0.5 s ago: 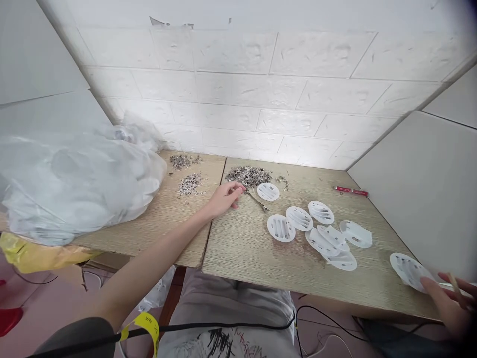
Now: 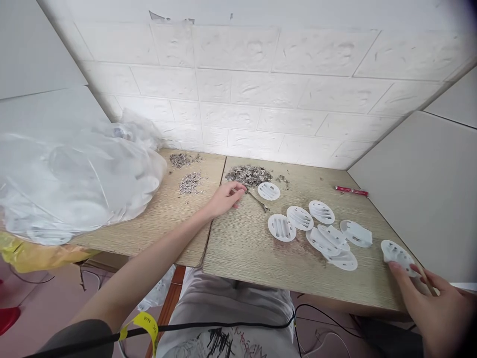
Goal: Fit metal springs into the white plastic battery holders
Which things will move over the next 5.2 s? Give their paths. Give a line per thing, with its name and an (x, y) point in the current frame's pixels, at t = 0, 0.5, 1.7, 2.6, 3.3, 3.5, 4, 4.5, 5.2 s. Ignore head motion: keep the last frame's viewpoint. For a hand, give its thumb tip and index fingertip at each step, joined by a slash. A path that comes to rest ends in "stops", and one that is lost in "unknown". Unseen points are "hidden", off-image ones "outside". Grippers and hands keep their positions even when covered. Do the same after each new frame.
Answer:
round white plastic battery holder: (356, 234) (355, 232) (236, 180) (230, 179) (232, 180) (230, 178) (232, 186) (240, 194) (241, 196)
thin wooden stick: hidden hidden hidden (246, 191) (246, 191) (247, 188) (256, 183) (255, 183) (253, 187)
left hand: (246, 191)/(246, 193) (245, 193)/(246, 194) (236, 175)/(243, 175) (232, 176)/(233, 175) (233, 180)/(231, 174) (234, 183)/(227, 170) (239, 184)/(237, 181) (245, 191)/(244, 188) (246, 187)/(245, 189)

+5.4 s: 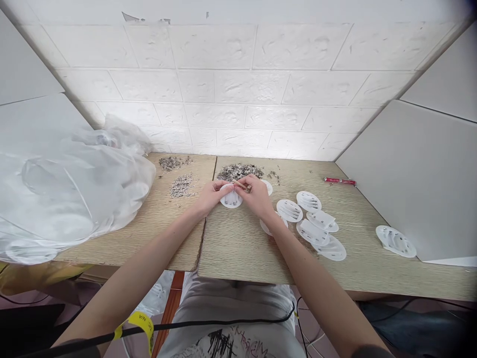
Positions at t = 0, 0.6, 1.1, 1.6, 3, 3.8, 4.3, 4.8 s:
round white plastic battery holder: (231, 196) (230, 196) (231, 196) (232, 197) (239, 184) stops
thin wooden stick: (244, 186) (244, 186) (245, 185) (246, 178) (257, 176) (258, 174) (256, 175) (254, 176)
right hand: (236, 186)/(235, 188) (236, 187)/(236, 189) (234, 187)/(236, 189) (235, 189)/(240, 185) (243, 177)/(245, 177) (246, 171)/(243, 176) stops

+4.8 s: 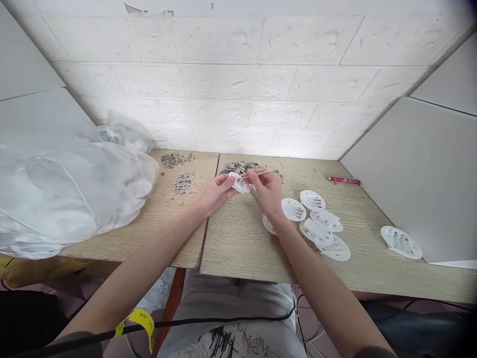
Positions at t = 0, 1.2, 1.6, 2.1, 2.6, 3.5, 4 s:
thin wooden stick: (258, 174) (251, 182) (252, 180) (257, 174) (255, 175) (257, 175) (260, 177)
left hand: (235, 176)/(239, 180) (235, 175)/(240, 180) (237, 177)/(238, 183) (232, 172)/(238, 179) (228, 169)/(234, 176) (225, 167)/(234, 173) (229, 172)/(234, 175)
right hand: (249, 170)/(245, 174) (243, 180)/(239, 184) (244, 180)/(241, 184) (256, 167)/(247, 174) (244, 174)/(242, 177) (247, 173)/(241, 176) (248, 173)/(241, 177)

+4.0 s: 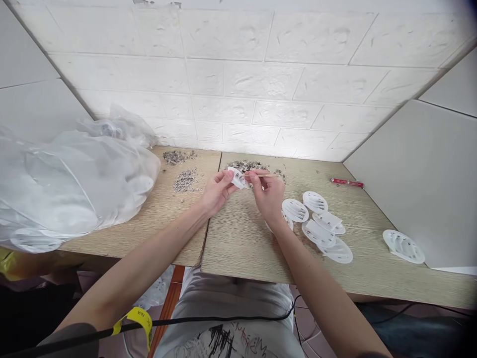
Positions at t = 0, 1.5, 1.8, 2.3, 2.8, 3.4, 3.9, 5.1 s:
round white plastic battery holder: (238, 178) (237, 178) (238, 179) (239, 179) (240, 177) (240, 187) (240, 184) (234, 208)
thin wooden stick: (265, 176) (261, 176) (260, 178) (257, 176) (260, 174) (256, 184) (254, 192) (249, 198)
left hand: (233, 170)/(237, 174) (229, 166)/(236, 172) (232, 169)/(235, 174) (238, 173)/(235, 173) (233, 170)/(236, 172) (245, 182)/(240, 179) (240, 182)/(240, 184) (237, 202)/(239, 203)
right hand: (252, 172)/(245, 176) (252, 172)/(244, 176) (249, 174)/(243, 177) (248, 174)/(242, 177) (257, 168)/(251, 170) (246, 179)/(244, 178) (244, 181)/(243, 182) (243, 202)/(242, 206)

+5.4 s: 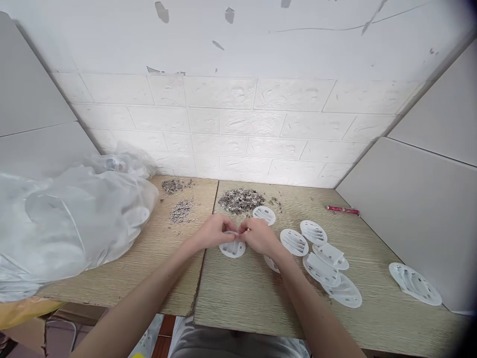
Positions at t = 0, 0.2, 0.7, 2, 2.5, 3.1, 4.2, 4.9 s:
round white plastic battery holder: (232, 245) (232, 245) (232, 243) (237, 208) (237, 209) (237, 207) (237, 207) (241, 212)
thin wooden stick: (246, 231) (246, 230) (248, 227) (263, 204) (261, 204) (260, 204) (261, 203) (255, 215)
left hand: (234, 237)/(238, 238) (236, 237)/(236, 238) (239, 235)/(237, 236) (235, 211)/(237, 202) (236, 213)/(236, 202) (234, 210)/(233, 202) (234, 211)/(234, 201) (240, 223)/(241, 202)
right hand: (242, 234)/(242, 242) (241, 234)/(241, 241) (241, 235)/(240, 238) (245, 207)/(245, 205) stops

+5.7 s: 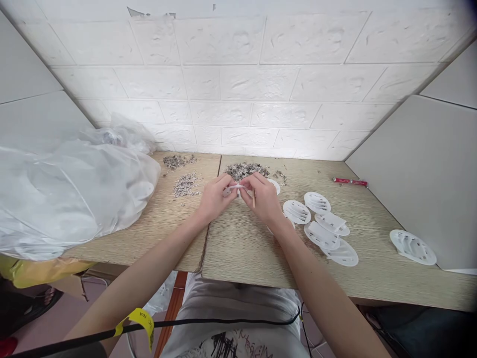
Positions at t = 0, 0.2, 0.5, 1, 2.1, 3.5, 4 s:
round white plastic battery holder: (238, 191) (236, 194) (236, 199) (233, 233) (234, 246) (240, 201) (242, 204)
thin wooden stick: (252, 198) (252, 197) (250, 197) (248, 209) (249, 224) hidden hidden
left hand: (237, 189)/(236, 191) (237, 191)/(235, 191) (237, 194)/(236, 193) (236, 227)/(231, 230) (235, 237)/(232, 229) (242, 194)/(244, 193) (241, 196)/(245, 194)
right hand: (242, 187)/(239, 188) (242, 188)/(240, 189) (243, 191)/(241, 193) (242, 227)/(239, 228) (246, 234)/(244, 236) unknown

